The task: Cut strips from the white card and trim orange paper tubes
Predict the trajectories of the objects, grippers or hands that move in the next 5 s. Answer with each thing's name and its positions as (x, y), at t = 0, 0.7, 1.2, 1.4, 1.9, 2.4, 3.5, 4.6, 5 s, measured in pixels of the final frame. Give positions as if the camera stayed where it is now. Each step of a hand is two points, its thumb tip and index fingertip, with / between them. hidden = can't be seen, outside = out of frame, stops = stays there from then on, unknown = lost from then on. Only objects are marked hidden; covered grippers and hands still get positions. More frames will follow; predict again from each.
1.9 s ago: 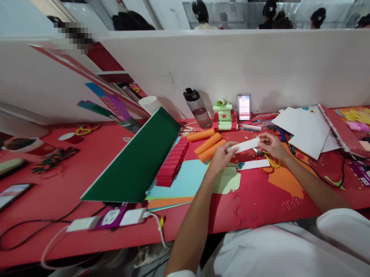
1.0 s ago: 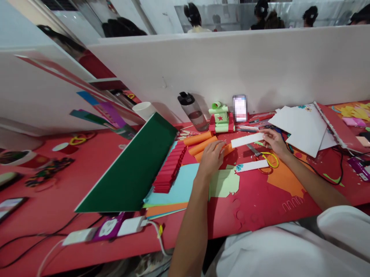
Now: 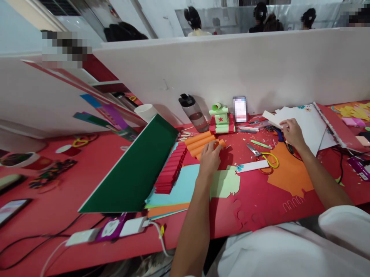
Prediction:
plain white card strip: (274, 120) (279, 126) (279, 125) (278, 125) (278, 126) (277, 125) (259, 120) (254, 153) (255, 146)
notched white card sheet: (304, 126) (304, 126) (304, 126) (304, 126) (302, 126) (302, 127) (273, 114) (266, 134) (270, 133)
orange paper tube: (222, 150) (218, 148) (220, 148) (221, 148) (221, 146) (222, 149) (207, 157) (200, 162) (200, 162)
orange paper tube: (209, 150) (209, 150) (209, 150) (209, 150) (210, 150) (213, 147) (198, 153) stops
left hand: (215, 154)/(224, 148) (232, 154)/(233, 151) (230, 155)/(234, 154) (230, 155)/(235, 154) (230, 152)/(231, 147) (211, 157)/(214, 142) (228, 156)/(232, 152) (249, 157)/(249, 151) (240, 150)/(240, 145)
right hand: (284, 126)/(279, 125) (284, 131)/(284, 127) (287, 130)/(284, 126) (288, 129)/(284, 125) (287, 132)/(283, 128) (289, 133)/(283, 128) (275, 132)/(267, 121) (265, 144)/(256, 137) (269, 142)/(264, 134)

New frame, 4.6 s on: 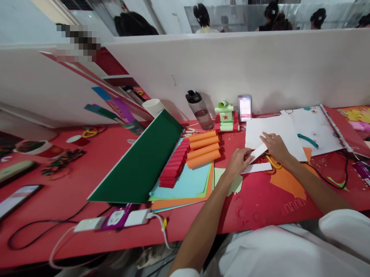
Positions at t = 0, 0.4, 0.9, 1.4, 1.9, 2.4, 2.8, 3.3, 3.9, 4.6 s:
notched white card sheet: (273, 134) (273, 134) (273, 134) (272, 131) (265, 131) stops
left hand: (252, 156)/(252, 151) (244, 149)/(243, 144) (246, 139)/(243, 134) (252, 138)/(248, 142) (246, 148)/(244, 142) (244, 151)/(243, 140) (246, 148)/(244, 142) (249, 153)/(244, 143) stops
right hand: (269, 144)/(260, 137) (273, 143)/(267, 134) (271, 142)/(267, 134) (273, 143)/(266, 140) (260, 143)/(267, 140) (262, 154)/(258, 144) (262, 157)/(257, 144) (262, 158)/(258, 146) (271, 147)/(268, 148) (266, 154)/(264, 151)

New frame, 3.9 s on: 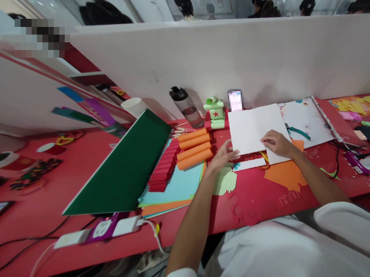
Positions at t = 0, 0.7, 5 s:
left hand: (241, 151)/(237, 141) (240, 151)/(236, 140) (229, 144)/(231, 144)
right hand: (264, 143)/(261, 143) (260, 150)/(258, 147) (256, 153)/(252, 151)

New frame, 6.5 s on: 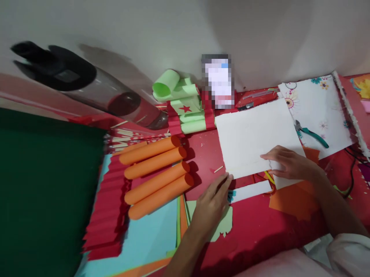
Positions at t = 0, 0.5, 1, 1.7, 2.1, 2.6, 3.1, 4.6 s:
plain white card strip: (249, 169) (251, 168) (248, 168) (248, 168) (252, 163) (251, 126) (256, 136) (259, 164)
notched white card sheet: (257, 138) (260, 140) (260, 139) (263, 143) (268, 139) (280, 63) (289, 74) (277, 142)
light green pen: hidden hidden hidden hidden hidden (265, 158) (257, 147) (245, 128)
left hand: (223, 188)/(233, 176) (229, 186)/(236, 175) (225, 187)/(234, 177) (231, 186)/(230, 171) (233, 169)/(226, 154) (231, 135)/(227, 123) (238, 140)/(233, 131) (249, 164)/(244, 156)
right hand: (269, 170)/(259, 159) (268, 169)/(259, 163) (266, 168)/(261, 166) (266, 167)/(263, 166) (268, 165)/(266, 165) (293, 159)/(291, 163) (270, 150)/(264, 145) (245, 134)/(245, 140)

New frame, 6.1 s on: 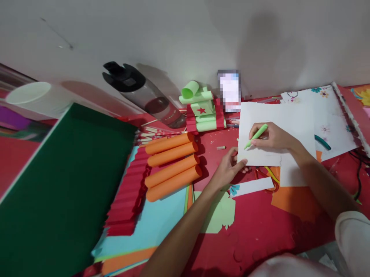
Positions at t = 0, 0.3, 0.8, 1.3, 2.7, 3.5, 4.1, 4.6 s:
plain white card strip: (260, 161) (261, 162) (260, 162) (260, 162) (260, 162) (252, 181) (232, 181) (232, 181)
notched white card sheet: (277, 135) (279, 135) (278, 136) (278, 136) (279, 136) (281, 144) (276, 155) (256, 126)
light green pen: (257, 135) (252, 140) (249, 143) (249, 143) (254, 138) (291, 103) (283, 104) (309, 95)
left hand: (251, 158)/(245, 154) (251, 159)/(244, 154) (251, 159)/(244, 155) (251, 158)/(245, 154) (251, 159)/(245, 154) (242, 170)/(244, 154) (237, 155)/(237, 152) (237, 152)/(237, 164)
right hand: (250, 143)/(250, 143) (247, 145)/(246, 147) (244, 147)/(244, 149) (243, 149)/(244, 150) (249, 142)/(247, 143) (285, 107)/(281, 105) (277, 110)/(271, 110) (297, 105)/(281, 87)

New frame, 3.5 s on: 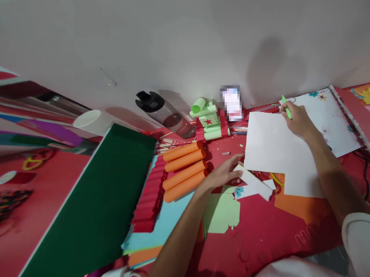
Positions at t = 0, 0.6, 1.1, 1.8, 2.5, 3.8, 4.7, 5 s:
plain white card strip: (254, 182) (235, 182) stops
notched white card sheet: (282, 147) (274, 157) (253, 131) (238, 124) (236, 127) stops
light green pen: (287, 109) (276, 110) (290, 102) (275, 153) (269, 161) (269, 157) stops
left hand: (245, 173)/(246, 158) (238, 158)/(239, 156) (239, 156)/(240, 167) (235, 153)/(231, 150) (233, 154)/(230, 151) stops
right hand: (282, 113)/(278, 111) (272, 116)/(267, 116) (282, 112)/(269, 97) (268, 155)/(269, 154) (264, 162)/(263, 161) (264, 158)/(262, 157) stops

